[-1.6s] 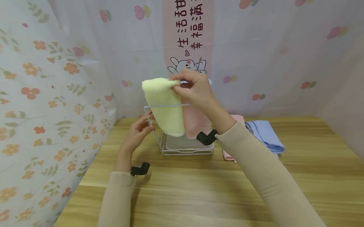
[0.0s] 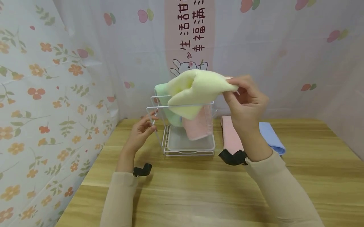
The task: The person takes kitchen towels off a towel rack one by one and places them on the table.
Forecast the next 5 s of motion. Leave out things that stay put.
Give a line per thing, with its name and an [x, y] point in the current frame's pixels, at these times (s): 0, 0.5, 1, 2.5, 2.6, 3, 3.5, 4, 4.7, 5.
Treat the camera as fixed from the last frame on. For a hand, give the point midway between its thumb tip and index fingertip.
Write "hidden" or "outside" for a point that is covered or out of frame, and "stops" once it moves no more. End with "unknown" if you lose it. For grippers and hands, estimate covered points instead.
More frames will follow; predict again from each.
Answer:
yellow towel: [196, 90] [230, 80] hidden hidden [317, 158] [305, 148] [296, 142] stops
right hand: [227, 84] [264, 80] unknown

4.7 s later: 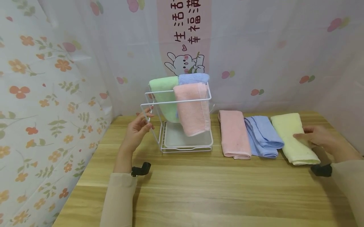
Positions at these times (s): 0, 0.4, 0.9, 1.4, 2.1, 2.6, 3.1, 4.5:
right hand: [301, 133] [301, 132] [302, 125] [297, 131] [298, 132] [294, 120] [266, 108] [200, 91]

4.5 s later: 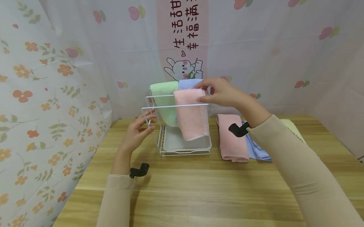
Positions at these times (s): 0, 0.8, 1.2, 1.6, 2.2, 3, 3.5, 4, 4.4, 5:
pink towel: [192, 114] [194, 113] [194, 110] [193, 107] [193, 100] [196, 97] [208, 87] [228, 82] [252, 81] [248, 118]
right hand: [199, 95] [200, 93] [201, 90] [201, 88] [206, 82] [217, 86] [234, 85] [258, 84] [282, 74] [270, 98]

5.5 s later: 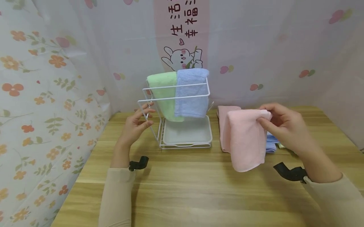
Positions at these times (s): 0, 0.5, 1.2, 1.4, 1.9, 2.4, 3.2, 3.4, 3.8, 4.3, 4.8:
pink towel: [247, 139] [245, 168] [241, 165] [241, 165] [241, 167] stops
right hand: [262, 117] [254, 141] [248, 141] [247, 141] [245, 143] [245, 145] [245, 145] [246, 145] [244, 137] [240, 111] [224, 87]

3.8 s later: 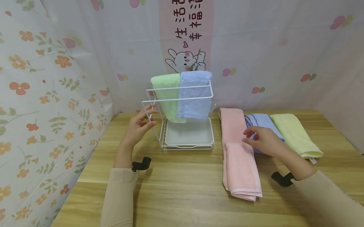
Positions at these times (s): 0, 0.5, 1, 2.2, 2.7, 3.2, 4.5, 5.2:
blue towel: [195, 95] [195, 95] [195, 95] [195, 95] [195, 95] [195, 94] [196, 80] [203, 66]
right hand: [246, 139] [243, 114] [227, 89] [206, 75] [207, 77] [207, 76] [215, 62] [229, 51]

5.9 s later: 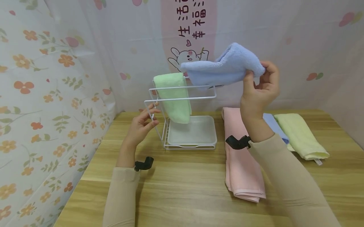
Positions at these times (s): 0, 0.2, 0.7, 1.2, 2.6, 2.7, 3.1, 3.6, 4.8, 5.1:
blue towel: [226, 67] [233, 66] [255, 68] [261, 91] [278, 150] [280, 153] [286, 169] [287, 179] [286, 174] [286, 174]
right hand: [256, 66] [265, 66] [289, 66] [295, 76] [296, 122] [297, 124] [300, 138] [291, 147] [283, 153] [282, 153]

